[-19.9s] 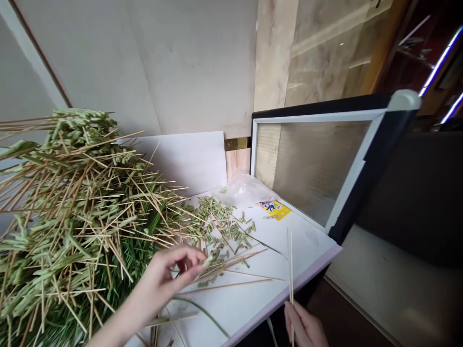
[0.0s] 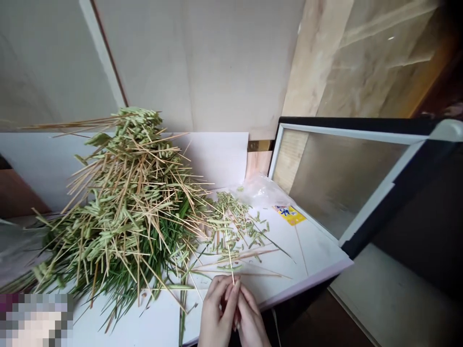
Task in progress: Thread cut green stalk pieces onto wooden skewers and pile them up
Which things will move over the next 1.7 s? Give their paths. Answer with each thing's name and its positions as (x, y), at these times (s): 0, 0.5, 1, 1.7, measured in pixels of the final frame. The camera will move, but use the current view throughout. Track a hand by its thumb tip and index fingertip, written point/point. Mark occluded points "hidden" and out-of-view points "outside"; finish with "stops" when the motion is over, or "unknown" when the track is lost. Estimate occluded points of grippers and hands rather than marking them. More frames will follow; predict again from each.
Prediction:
wooden skewer: (231, 266) (189, 247) (223, 287) (225, 286)
wooden skewer: hidden hidden (172, 319) (197, 299)
left hand: (240, 287)/(243, 281) (197, 259)/(200, 267) (219, 306)/(222, 307) (219, 317)/(220, 330)

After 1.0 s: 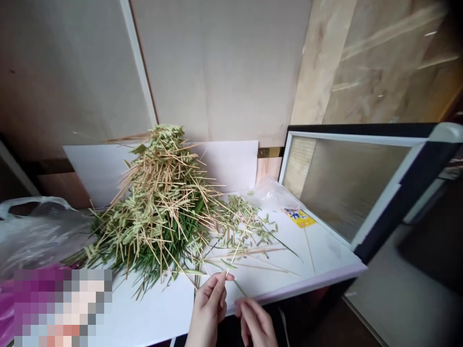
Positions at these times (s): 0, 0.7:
wooden skewer: (191, 281) (210, 275)
left hand: (227, 274)/(230, 282) (227, 288)/(228, 303)

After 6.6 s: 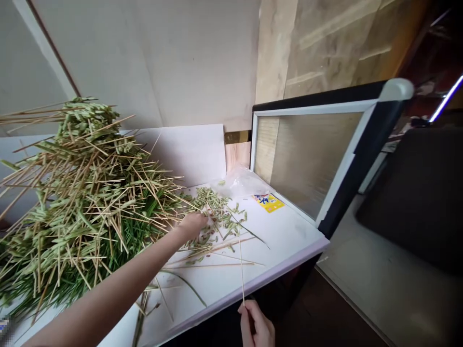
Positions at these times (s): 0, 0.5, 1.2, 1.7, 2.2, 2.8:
wooden skewer: (242, 270) (240, 266) (240, 270) (231, 279) (222, 289) (223, 293)
green stalk piece: hidden hidden (213, 244) (196, 242) (201, 245) (202, 248)
left hand: (196, 226)/(203, 227) (197, 220)/(203, 222) (212, 244)/(210, 246) (191, 239)/(189, 241) (196, 244)/(202, 245) (199, 249)/(203, 250)

